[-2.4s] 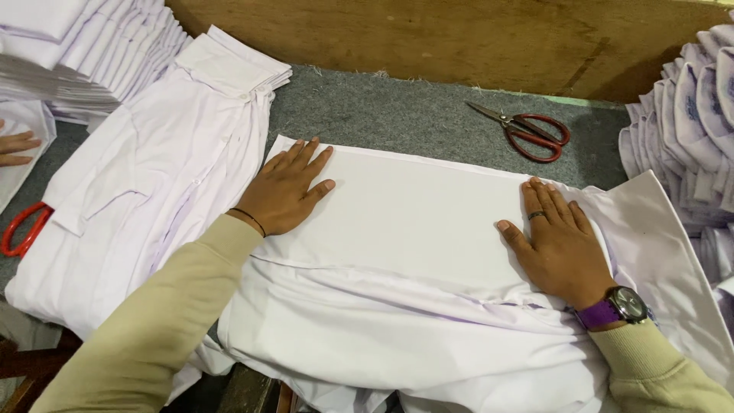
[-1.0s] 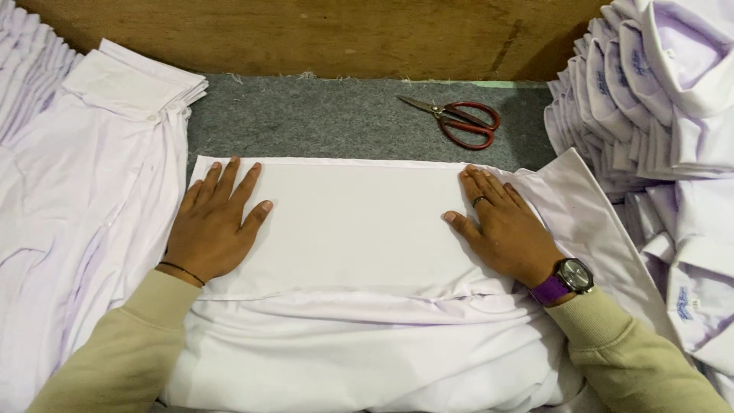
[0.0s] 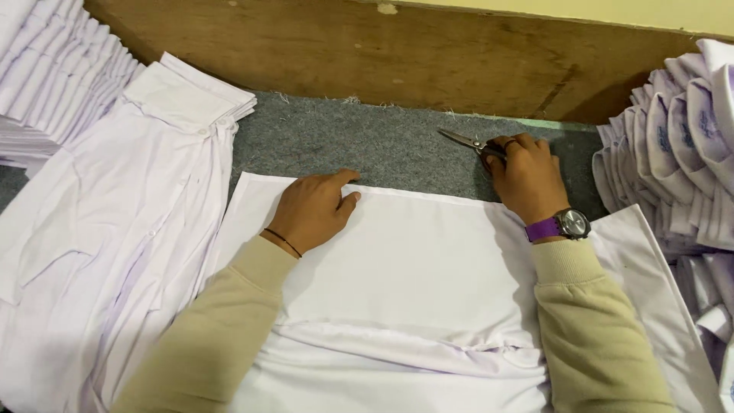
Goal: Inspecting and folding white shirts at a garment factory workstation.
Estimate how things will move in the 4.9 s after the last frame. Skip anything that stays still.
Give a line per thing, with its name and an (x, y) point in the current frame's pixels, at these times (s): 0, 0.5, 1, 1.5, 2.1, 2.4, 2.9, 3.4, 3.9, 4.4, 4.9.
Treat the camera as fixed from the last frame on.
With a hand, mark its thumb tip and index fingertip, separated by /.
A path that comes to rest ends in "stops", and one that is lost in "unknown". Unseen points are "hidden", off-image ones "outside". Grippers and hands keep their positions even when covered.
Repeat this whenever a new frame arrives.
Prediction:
white button-up shirt: (407, 307) (407, 307) (404, 309) (400, 313) (394, 316) (397, 315) (399, 317) (395, 318) (396, 319) (403, 319) (401, 323)
left hand: (352, 194)/(355, 177) (324, 185)/(331, 169) (309, 192)/(312, 187) (305, 196)/(307, 196) (289, 194)/(285, 194) (285, 191)/(284, 193) (277, 193)/(267, 198) (275, 192)/(267, 198) (276, 193)/(267, 195) (289, 188)/(272, 192) (406, 249)/(407, 209)
right hand: (493, 161)/(498, 144) (457, 173)/(461, 171) (427, 204)/(428, 196) (448, 217)/(447, 211) (475, 219)/(472, 211) (525, 223)/(525, 212) (556, 224)/(545, 224) (564, 227)/(552, 229) (566, 233)/(556, 227) (549, 223)/(563, 232) (457, 230)/(458, 224)

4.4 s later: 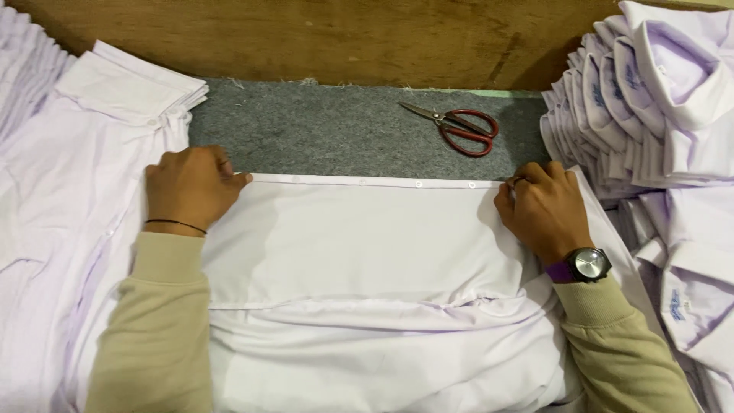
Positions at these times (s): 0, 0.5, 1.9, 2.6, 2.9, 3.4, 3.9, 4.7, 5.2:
white button-up shirt: (378, 293) (376, 297) (373, 285) (371, 281) stops
left hand: (248, 176)/(231, 183) (374, 223)/(371, 186) (336, 230)/(320, 181) (273, 199)/(214, 169) (271, 200)/(216, 166) (255, 194)/(198, 173) (265, 173)/(267, 170) (275, 185)/(280, 180) (241, 196)/(260, 178)
right hand: (503, 185)/(515, 192) (420, 201)/(421, 195) (406, 208)/(406, 202) (407, 208)/(404, 199) (408, 209)/(404, 200) (410, 212)/(395, 184) (410, 212)/(396, 184) (412, 207)/(407, 173) (428, 190)/(418, 177)

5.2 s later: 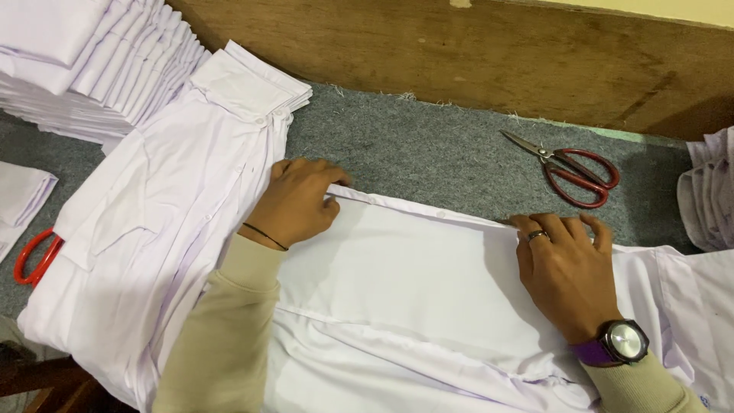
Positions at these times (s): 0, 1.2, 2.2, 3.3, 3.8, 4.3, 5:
left hand: (327, 202)/(347, 187) (312, 185)/(317, 173) (366, 202)/(373, 203) (369, 206)/(369, 204) (363, 205)/(364, 208) stops
right hand: (523, 236)/(513, 219) (529, 238)/(528, 218) (514, 242)/(512, 223) (514, 243)/(510, 223) (515, 243)/(510, 223) (516, 242)/(510, 223) (562, 179)/(575, 156)

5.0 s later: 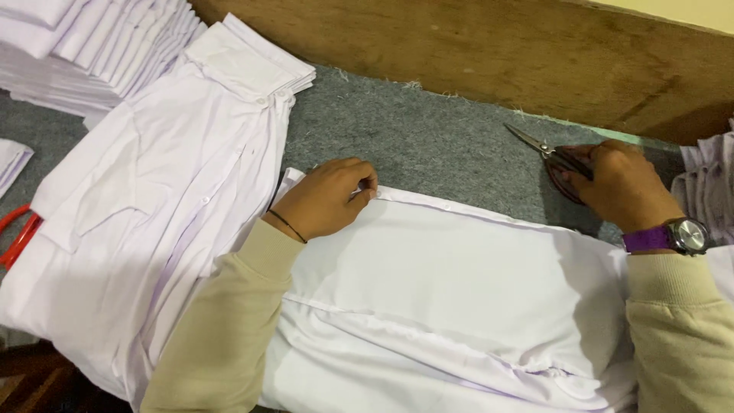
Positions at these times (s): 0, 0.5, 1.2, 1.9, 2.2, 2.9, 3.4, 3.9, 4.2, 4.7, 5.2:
scissors with dark red handles: (561, 159) (471, 191) (444, 205) (441, 205) (435, 207) (433, 206) (432, 205) (428, 205) (425, 204) (427, 205) (437, 205)
right hand: (563, 176)/(576, 154) (478, 210)/(478, 177) (448, 226)/(458, 195) (443, 228)/(453, 201) (437, 228)/(446, 200) (437, 225)/(444, 201) (437, 223)/(442, 200) (434, 221)/(438, 199) (432, 225)/(435, 200) (434, 225)/(437, 201) (443, 223)/(444, 195)

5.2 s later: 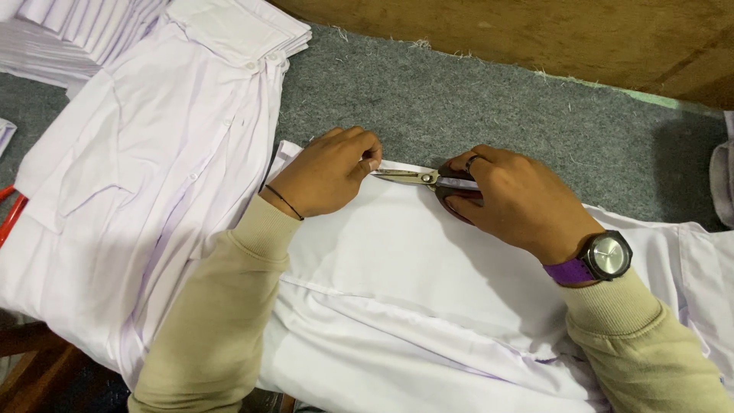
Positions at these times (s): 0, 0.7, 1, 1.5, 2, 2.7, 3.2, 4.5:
scissors with dark red handles: (444, 181) (433, 183) (434, 183) (432, 181) (433, 181) (433, 181) (433, 181) (520, 125)
left hand: (373, 162)/(373, 165) (376, 160)/(376, 168) (369, 157)/(375, 165) (371, 158)/(377, 161) (372, 154)/(375, 161) (365, 155)/(376, 148) (374, 162)/(379, 164) (330, 128)/(359, 74)
right hand: (450, 201)/(453, 170) (437, 204)/(448, 181) (438, 203)/(442, 175) (438, 201)/(441, 173) (436, 199)/(447, 177) (440, 200)/(443, 172) (441, 201)/(443, 173) (515, 145)/(529, 117)

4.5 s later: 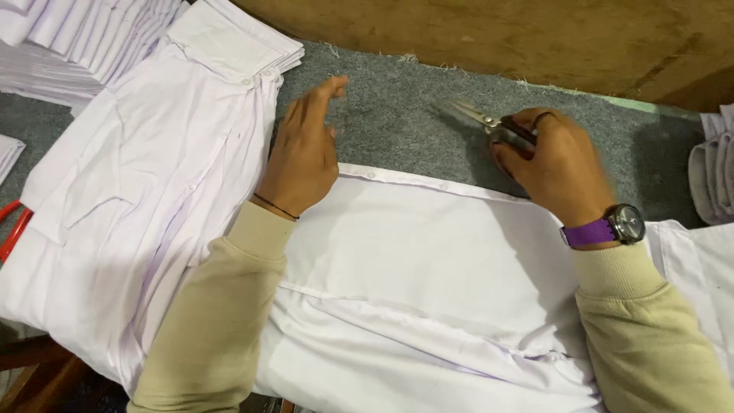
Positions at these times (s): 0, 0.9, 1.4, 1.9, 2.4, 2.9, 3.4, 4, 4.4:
white button-up shirt: (434, 302) (427, 302) (426, 301) (431, 296) (446, 318) (447, 323) (441, 302) stops
scissors with dark red handles: (503, 132) (531, 129) stops
left hand: (321, 138)/(347, 87) (364, 185)/(369, 177) (361, 188)/(367, 180) (360, 145)/(364, 154) (333, 154)/(323, 163) (222, 119)/(228, 121) (254, 104)/(256, 119) (295, 144)/(281, 138) (410, 193)/(406, 161)
right hand: (499, 151)/(511, 124) (449, 197)/(449, 185) (452, 195)/(450, 184) (498, 189)/(492, 171) (652, 235)/(641, 221) (694, 228)/(692, 228) (682, 207)/(669, 213) (613, 225)/(620, 227) (616, 215)/(598, 208)

